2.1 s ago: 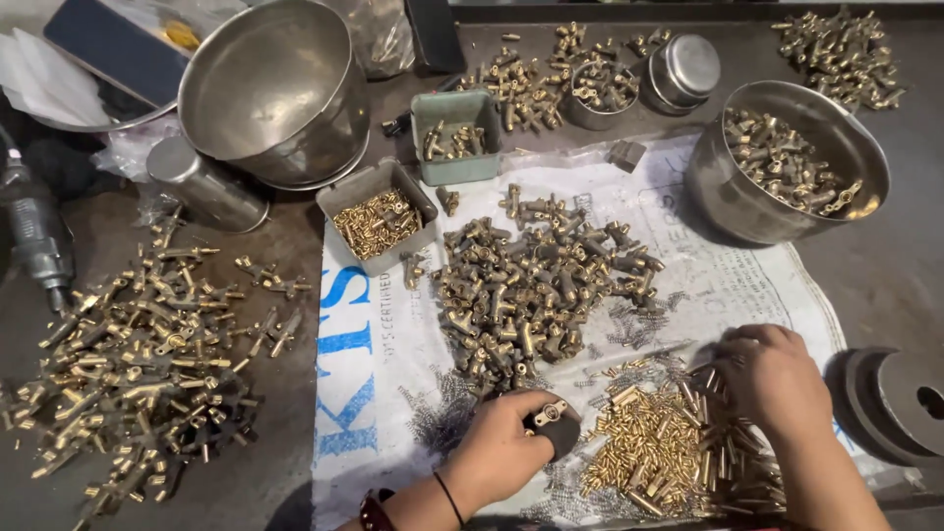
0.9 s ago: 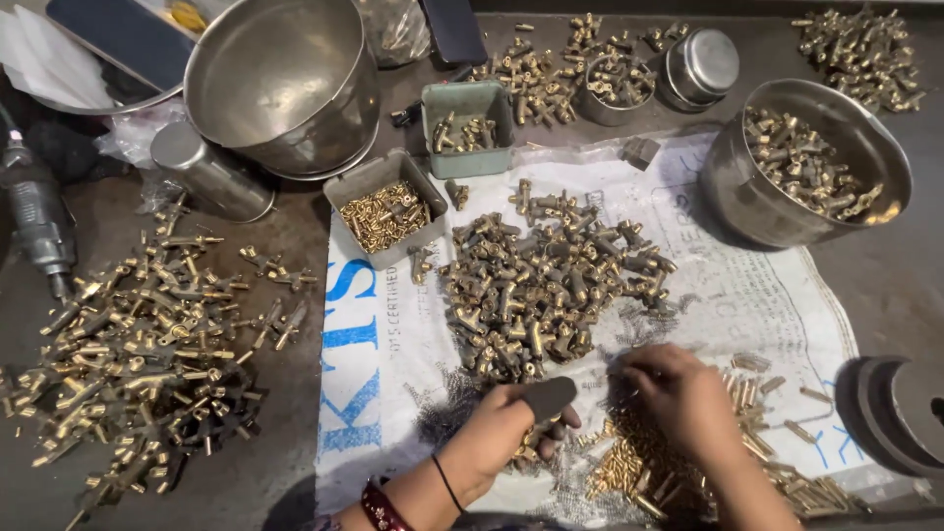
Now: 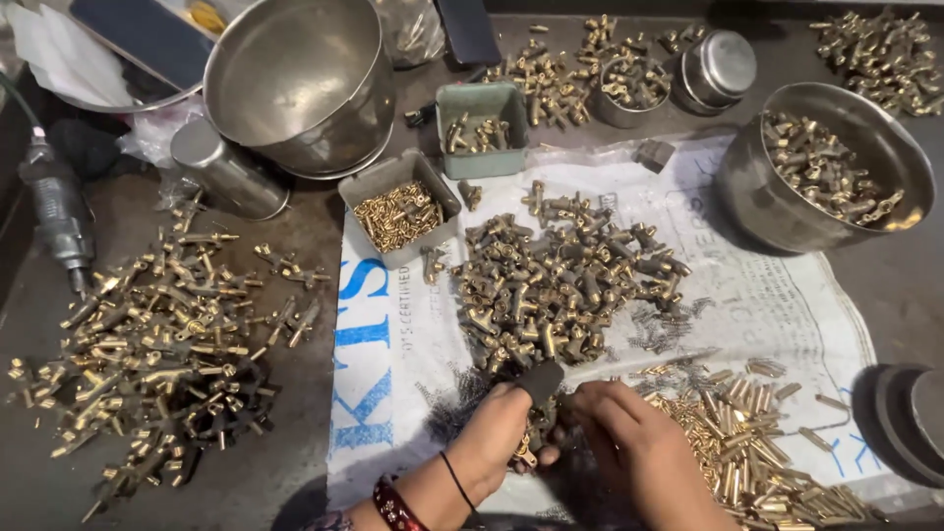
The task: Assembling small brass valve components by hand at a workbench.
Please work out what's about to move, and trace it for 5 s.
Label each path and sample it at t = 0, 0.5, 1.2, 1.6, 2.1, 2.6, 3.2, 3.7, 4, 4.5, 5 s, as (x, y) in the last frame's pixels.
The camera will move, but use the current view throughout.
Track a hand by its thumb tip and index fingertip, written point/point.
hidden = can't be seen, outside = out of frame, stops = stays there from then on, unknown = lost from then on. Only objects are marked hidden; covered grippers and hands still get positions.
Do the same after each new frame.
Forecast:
brass valve body: hidden hidden hidden hidden hidden (560, 387) (565, 407) (570, 406) (572, 408) (580, 425) (562, 450)
left hand: (546, 372)/(564, 403) (559, 390)/(581, 409) (559, 389)/(574, 417) (447, 380)/(465, 356) (504, 369)/(515, 318) (579, 410)/(576, 377) (570, 431)/(577, 402) (589, 431)/(597, 416) (586, 432)/(590, 416) (589, 450)/(579, 432) (588, 414)/(588, 440)
right hand: (591, 436)/(579, 401) (582, 430)/(589, 407) (581, 434)/(584, 417) (606, 422)/(612, 408) (676, 283)/(691, 265) (622, 359)/(620, 340) (593, 409)/(591, 391) (762, 363)/(762, 345) (736, 347)/(740, 330) (614, 418)/(609, 406) (650, 379)/(644, 357)

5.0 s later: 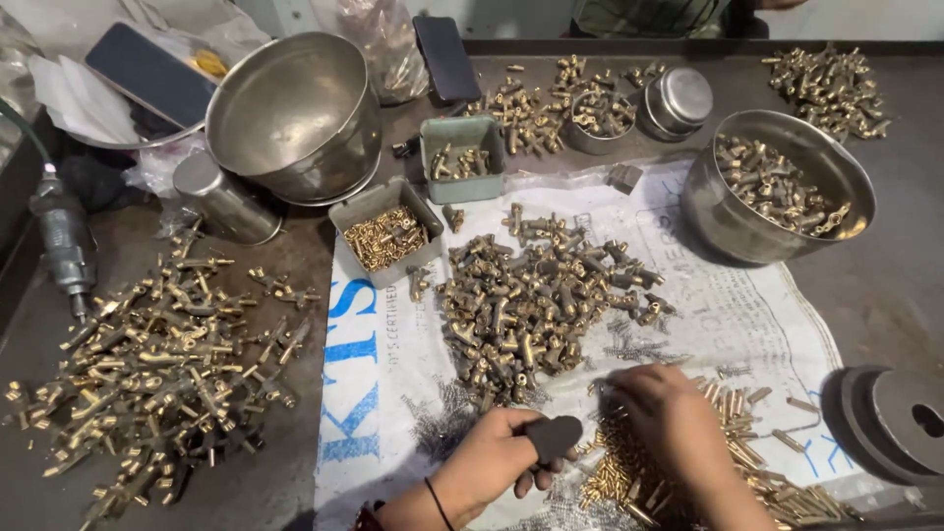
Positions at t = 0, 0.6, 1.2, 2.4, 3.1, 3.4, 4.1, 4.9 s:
brass valve body: (543, 466) (536, 440) (549, 467) hidden hidden hidden hidden hidden
brass valve body: hidden hidden hidden (543, 422) (547, 415) (552, 430) (552, 473) (529, 439)
left hand: (565, 430)/(568, 455) (536, 392)/(549, 433) (554, 413)/(571, 435) (557, 442)/(555, 407) (566, 438)/(563, 434) (548, 461)/(568, 437) (568, 459)/(572, 464) (526, 396)/(544, 425)
right hand: (627, 397)/(620, 376) (569, 441)/(567, 425) (593, 429)/(594, 413) (579, 420)/(577, 402) (757, 395)/(778, 390) (676, 394)/(666, 378) (577, 475)/(573, 454) (562, 441)/(560, 427)

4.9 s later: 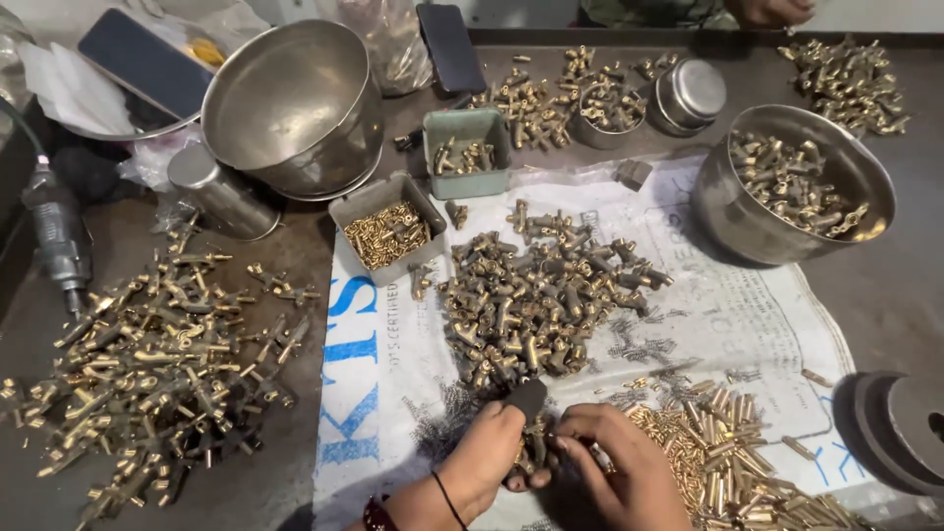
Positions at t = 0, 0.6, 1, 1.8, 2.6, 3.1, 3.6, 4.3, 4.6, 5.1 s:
brass valve body: (534, 442) (545, 473) hidden hidden hidden hidden hidden hidden hidden hidden
brass valve body: hidden hidden (564, 401) (544, 422) (554, 433) (566, 462) (566, 453) (553, 487) (544, 472) (529, 437)
left hand: (530, 399)/(549, 429) (573, 433)/(582, 464) (544, 432)/(547, 392) (578, 433)/(574, 435) (573, 453)/(562, 431) (577, 490)/(584, 467) (582, 479)/(579, 459) (578, 455)/(584, 466) (562, 434)/(570, 449) (525, 382)/(547, 435)
right hand: (568, 446)/(566, 431) (596, 360)/(604, 344) (590, 420)/(596, 409) (706, 372)/(714, 352) (704, 376)/(697, 361) (693, 380)/(707, 369) (604, 439)/(594, 417) (593, 468)/(593, 402) (599, 363)/(598, 345) (612, 371)/(600, 356)

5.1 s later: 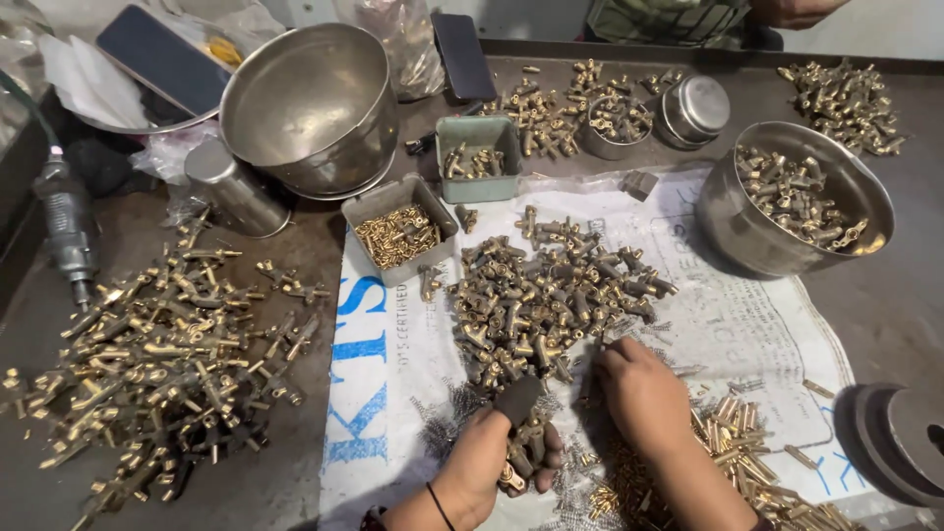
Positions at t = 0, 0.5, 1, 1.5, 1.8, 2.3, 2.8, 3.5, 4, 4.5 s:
brass valve body: hidden hidden hidden hidden (524, 445) (550, 438) (545, 448) (548, 439) (540, 449) (539, 459)
left hand: (527, 385)/(548, 438) (521, 411)/(542, 424) (387, 410)/(408, 375) (504, 433)/(507, 359) (552, 465)/(550, 444) (551, 463)/(557, 431) (560, 466)/(551, 440) (556, 460)/(560, 437) (557, 470)/(562, 464) (536, 429)/(550, 440)
right hand: (611, 376)/(599, 361) (556, 451)/(556, 431) (593, 433)/(595, 423) (591, 410)/(589, 385) (581, 382)/(578, 354) (577, 455)/(577, 436) (568, 458)/(576, 446) (617, 433)/(615, 415) (568, 451)/(566, 432) (592, 385)/(593, 368)

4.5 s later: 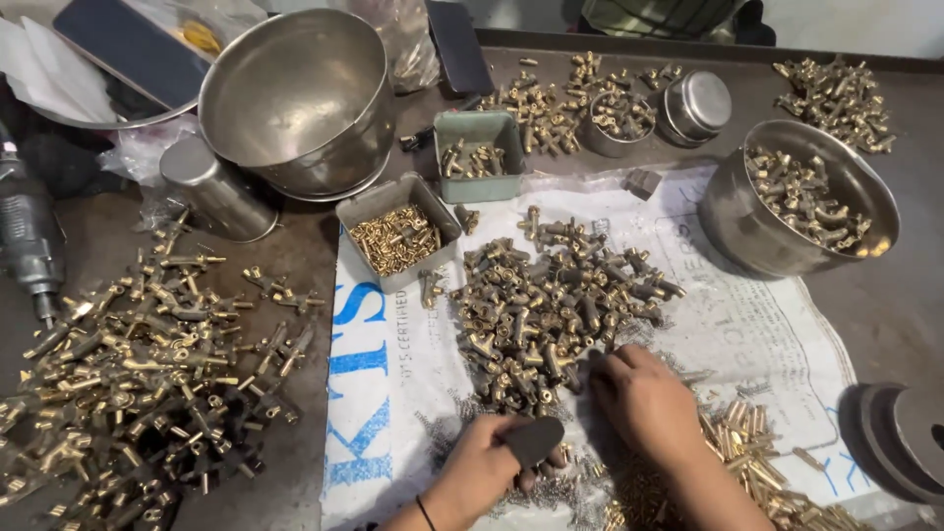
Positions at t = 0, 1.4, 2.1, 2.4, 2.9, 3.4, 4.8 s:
brass valve body: hidden (549, 423) (548, 438) (545, 445) (539, 439) (550, 443) (541, 438)
left hand: (546, 435)/(560, 445) (555, 460)/(568, 417) (544, 463)/(563, 426) (550, 469)/(560, 435) (561, 463)/(563, 448) (555, 474)/(551, 457) (535, 406)/(548, 439)
right hand: (598, 386)/(599, 368) (621, 381)/(611, 362) (591, 442)/(591, 426) (579, 461)/(577, 443) (690, 404)/(699, 386) (584, 440)/(583, 413) (610, 434)/(615, 418)

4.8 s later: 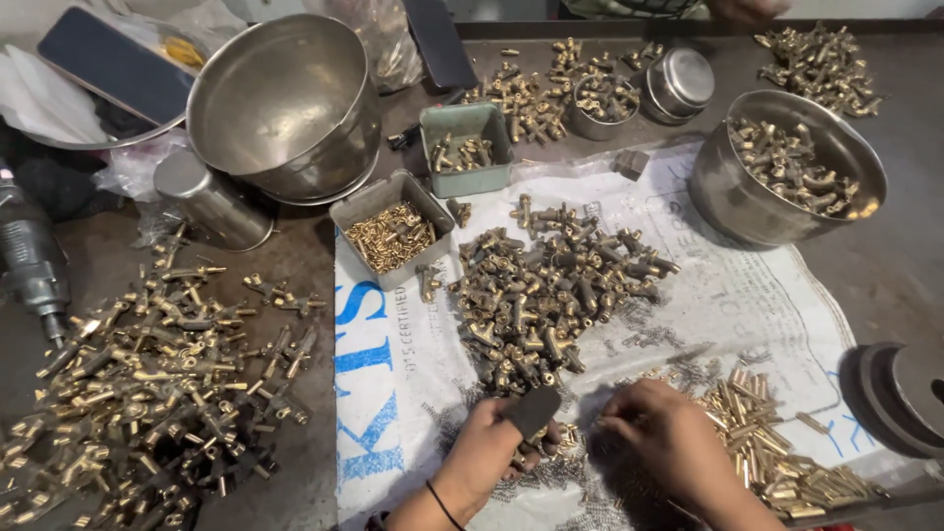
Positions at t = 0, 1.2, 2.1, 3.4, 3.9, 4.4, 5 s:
brass valve body: (549, 434) (540, 457) hidden hidden hidden hidden hidden
brass valve body: hidden hidden (543, 433) (545, 421) (539, 410) stops
left hand: (540, 403)/(555, 434) (553, 421)/(563, 445) (579, 453)/(575, 432) (560, 443)/(567, 419) (557, 431)/(563, 413) (561, 427)/(560, 414) (558, 431)/(561, 422)
right hand: (617, 426)/(621, 409) (561, 378)/(564, 352) (640, 366)/(640, 346) (592, 430)/(585, 413) (588, 415)/(583, 396) (587, 421)/(580, 405) (583, 429)/(585, 399)

